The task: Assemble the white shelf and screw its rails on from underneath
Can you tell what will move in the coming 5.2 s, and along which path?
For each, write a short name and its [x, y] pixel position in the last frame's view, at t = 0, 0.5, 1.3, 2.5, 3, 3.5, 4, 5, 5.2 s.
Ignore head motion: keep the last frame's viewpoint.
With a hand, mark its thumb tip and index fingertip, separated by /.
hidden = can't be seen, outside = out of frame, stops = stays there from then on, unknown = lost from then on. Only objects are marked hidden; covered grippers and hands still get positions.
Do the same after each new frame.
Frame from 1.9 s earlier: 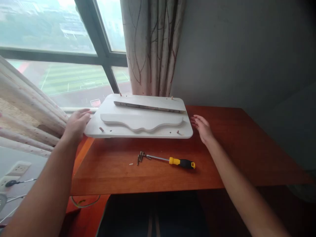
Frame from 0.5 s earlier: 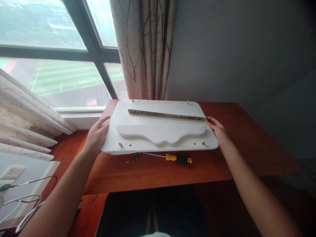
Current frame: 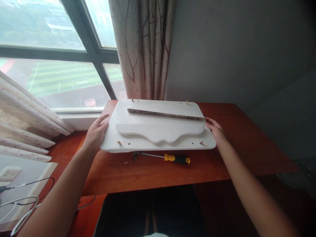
white scalloped rail: [166, 115] [166, 115] [166, 115] [164, 110] [162, 111] [163, 111] [160, 89] [160, 92] [159, 93]
left hand: [112, 124]/[109, 115] [112, 122]/[111, 115] [124, 110]/[123, 105] [134, 112]/[133, 108] [133, 114]/[130, 110] [129, 112]/[128, 110] [130, 90]/[129, 92] [131, 93]/[130, 96] [131, 92]/[130, 95]
right hand: [205, 123]/[205, 118] [204, 121]/[205, 118] [203, 111]/[202, 110] [193, 119]/[193, 110] [193, 116]/[192, 111] [195, 114]/[195, 110] [189, 90]/[190, 89] [187, 93]/[189, 92] [186, 94]/[187, 92]

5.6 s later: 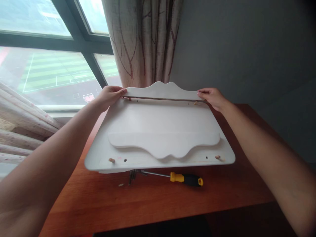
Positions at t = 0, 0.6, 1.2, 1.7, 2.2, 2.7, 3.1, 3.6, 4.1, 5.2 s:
white scalloped rail: [164, 92] [164, 95] [163, 96] stops
white scalloped rail: [166, 144] [166, 144] [166, 144] [166, 144] [166, 144] [166, 144] [167, 144] [167, 140] [167, 128] [166, 127]
left hand: [128, 91]/[127, 94] [127, 98]/[125, 93] [127, 99]/[125, 94] [128, 99]/[126, 96] [126, 99]/[126, 96] [122, 110]/[124, 108] [119, 144]/[122, 138] [121, 144]/[125, 134] [121, 128]/[126, 124] [112, 132]/[112, 126]
right hand: [195, 94]/[196, 93] [198, 99]/[199, 95] [197, 100]/[197, 96] [197, 101]/[196, 97] [197, 102]/[195, 98] [205, 113]/[201, 109] [213, 145]/[208, 136] [211, 142]/[204, 134] [211, 130]/[202, 126] [220, 130]/[216, 126]

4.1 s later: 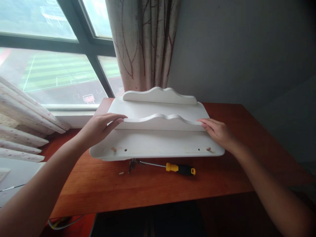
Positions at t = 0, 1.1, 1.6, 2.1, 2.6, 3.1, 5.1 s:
white scalloped rail: [163, 123] [162, 122] [164, 134] [164, 135] [163, 135] [161, 136] [164, 145]
left hand: [122, 121]/[126, 119] [114, 125]/[114, 120] [112, 139]/[113, 134] [111, 139]/[113, 136] [112, 139]/[115, 136] [112, 137]/[111, 132] [106, 149]/[106, 140]
right hand: [203, 125]/[195, 121] [210, 125]/[207, 122] [212, 132]/[209, 131] [211, 133]/[206, 132] [211, 131]/[207, 130] [209, 135]/[206, 134] [217, 149]/[214, 143]

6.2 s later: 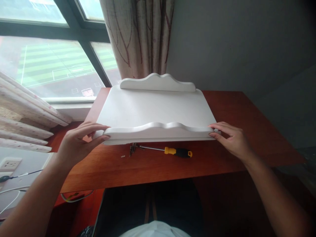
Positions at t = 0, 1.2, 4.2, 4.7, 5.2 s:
white shelf board with casters: [157, 114] [157, 114] [155, 85] [154, 103] [153, 109]
white scalloped rail: [161, 132] [163, 131] [159, 45] hidden hidden
left hand: [107, 135]/[108, 129] [128, 130]/[134, 127] [96, 97]/[90, 95] [98, 97]/[98, 95] [105, 102]/[105, 102]
right hand: [210, 133]/[208, 128] [202, 130]/[195, 128] unknown

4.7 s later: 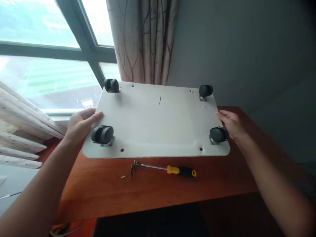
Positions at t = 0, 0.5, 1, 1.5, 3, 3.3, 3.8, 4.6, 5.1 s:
yellow and black screwdriver: [171, 170] [171, 170] [171, 170] [171, 170] [182, 168] [182, 168] [183, 167] [183, 167] [189, 164]
metal screw: hidden hidden hidden hidden [146, 162] [146, 162] [146, 162] [149, 170] [153, 177]
left hand: [105, 115]/[104, 112] [111, 119]/[109, 118] unknown
right hand: [214, 113]/[213, 114] [206, 115]/[206, 118] [208, 116]/[206, 119] [210, 149]/[210, 150] [193, 172]/[189, 169] [193, 172]/[190, 168] [194, 170]/[192, 167] [194, 170]/[192, 166] [201, 168]/[201, 159]

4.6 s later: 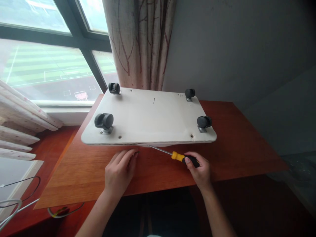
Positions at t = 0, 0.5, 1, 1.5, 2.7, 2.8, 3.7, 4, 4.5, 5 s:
yellow and black screwdriver: [176, 156] [181, 153] [204, 149] [229, 139] [242, 121] [239, 121] [224, 117] [221, 115] stops
metal screw: [144, 158] [146, 164] [156, 155] [167, 146] [196, 132] [196, 132] [197, 138] stops
left hand: [134, 156]/[137, 152] [148, 155]/[147, 153] [163, 160]/[162, 156] [168, 148]/[172, 145] [190, 134]/[199, 131] [191, 134]/[199, 131] [170, 154]/[180, 147] [169, 154]/[178, 149] [167, 161]/[177, 155] [162, 159]/[169, 152]
right hand: [186, 159]/[184, 155] [192, 156]/[193, 149] [219, 155]/[219, 148] [262, 143]/[264, 132] [261, 116]/[281, 97] [256, 116]/[275, 98] [224, 110]/[239, 97] [226, 106]/[231, 93] [226, 104]/[233, 92] [229, 100]/[232, 92]

